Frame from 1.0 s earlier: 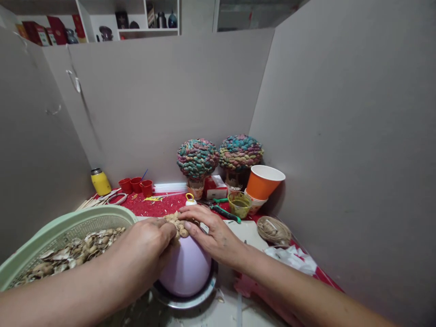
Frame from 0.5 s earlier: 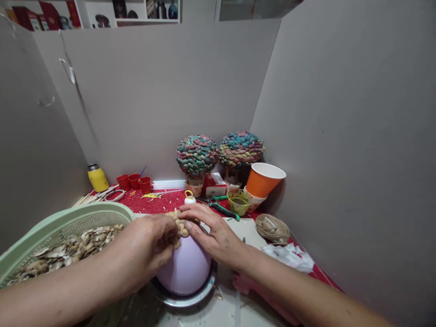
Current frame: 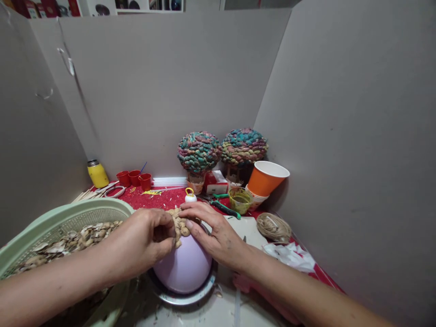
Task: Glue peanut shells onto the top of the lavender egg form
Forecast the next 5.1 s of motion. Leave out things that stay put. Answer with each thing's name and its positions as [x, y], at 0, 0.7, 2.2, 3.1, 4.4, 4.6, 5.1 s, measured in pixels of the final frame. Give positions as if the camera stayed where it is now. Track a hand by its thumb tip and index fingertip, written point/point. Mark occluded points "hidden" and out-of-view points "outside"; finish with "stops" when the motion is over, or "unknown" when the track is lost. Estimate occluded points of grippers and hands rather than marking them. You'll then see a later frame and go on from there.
left hand: [170, 242]/[172, 251] [172, 211]/[177, 204] [181, 222]/[187, 215] [180, 221]/[186, 213] [171, 212]/[181, 216] [176, 225]/[175, 234] [175, 244]/[173, 235]
right hand: [188, 224]/[177, 219] [190, 222]/[180, 216] [178, 246]/[173, 250] [188, 244]/[177, 247] [193, 245]/[181, 249] [189, 244]/[176, 248] [184, 246]/[171, 251]

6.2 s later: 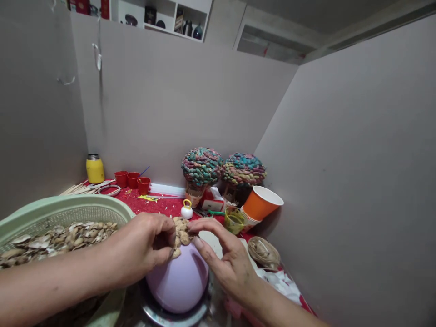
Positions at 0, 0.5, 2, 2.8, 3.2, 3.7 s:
left hand: [173, 251]/[174, 257] [173, 249]/[177, 261] [179, 203]/[186, 206] [181, 203]/[189, 214] [181, 204]/[191, 218] [182, 201]/[191, 205]
right hand: [197, 239]/[191, 233] [197, 242]/[191, 234] [192, 290]/[183, 243] [197, 283]/[192, 240] [196, 294]/[188, 253] [252, 287]/[216, 248]

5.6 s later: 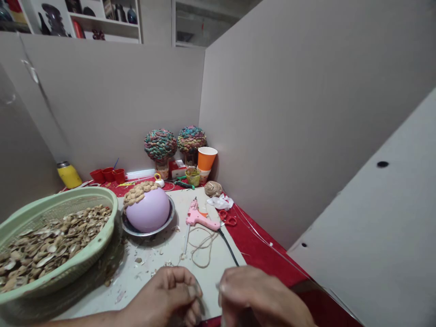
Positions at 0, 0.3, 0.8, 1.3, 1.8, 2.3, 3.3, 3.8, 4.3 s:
pink hot glue gun: [198, 217] [198, 217] [193, 215] [196, 212] [232, 209] [229, 211] [289, 213] [229, 203] [222, 203]
loose length of jute twine: [202, 247] [202, 247] [202, 247] [202, 247] [223, 261] [222, 261] [221, 225] [197, 235] hidden
left hand: [205, 289]/[197, 297] [175, 278]/[175, 286] [172, 266]/[164, 294] [176, 259]/[175, 265] [175, 255]/[176, 264] [222, 249]/[212, 240] [226, 214]/[223, 205] [195, 206]/[199, 203] [189, 205]/[202, 206]
right hand: outside/[211, 297] [211, 236]/[216, 246] [201, 223]/[196, 216] [203, 218]/[196, 206] [220, 214]/[210, 216] [224, 213]/[210, 218] [277, 217]/[258, 209] [213, 206]/[211, 206] [204, 209]/[205, 207]

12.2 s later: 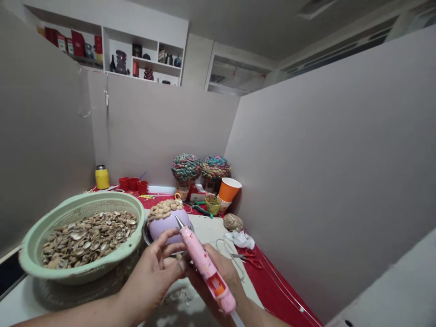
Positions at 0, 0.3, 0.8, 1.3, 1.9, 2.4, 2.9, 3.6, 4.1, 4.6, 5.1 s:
pink hot glue gun: [204, 266] [237, 233] [223, 228] [222, 233] [223, 236] [218, 266] [221, 257] [225, 245] [216, 251] [228, 239] [239, 233]
peanut shell: [181, 260] [202, 236] [200, 233] [199, 237] [198, 240] [195, 251] [194, 243] [193, 242] [194, 243] [191, 239] [193, 243]
left hand: [192, 257]/[182, 231] [153, 212]/[147, 197] [111, 226]/[120, 216] [130, 251]/[133, 236] [127, 268]/[131, 254] [199, 249]/[190, 247] [196, 242]/[189, 236] [194, 244]/[188, 237] [195, 245]/[189, 238] [192, 238]/[187, 235] [195, 245]/[188, 239]
right hand: [187, 265]/[191, 263] [207, 239]/[207, 238] [205, 233]/[205, 238] [206, 237]/[203, 245] [204, 241]/[203, 246] [197, 257]/[197, 257] unknown

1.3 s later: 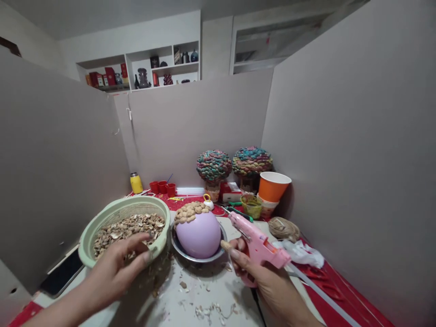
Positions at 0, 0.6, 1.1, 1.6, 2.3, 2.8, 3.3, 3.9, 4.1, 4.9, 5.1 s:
pink hot glue gun: [256, 243] [257, 247] [254, 283] [257, 273] [261, 258] [250, 264] [266, 251] [283, 245] [262, 263] [242, 269] [243, 269]
peanut shell: [225, 245] [225, 248] [222, 262] [218, 252] [218, 251] [218, 252] [215, 247] [219, 252] [220, 255] [222, 267] [223, 270]
left hand: [151, 254]/[155, 239] [153, 269]/[157, 256] [224, 260]/[216, 256] [220, 251]/[214, 244] [218, 253]/[213, 244] [219, 254]/[213, 245] [216, 247]/[211, 242] [220, 254]/[214, 247] [220, 257]/[215, 249] [225, 270]/[216, 252] [224, 273]/[219, 254]
right hand: [233, 247]/[233, 255] [231, 251]/[233, 256] [225, 268]/[227, 269] unknown

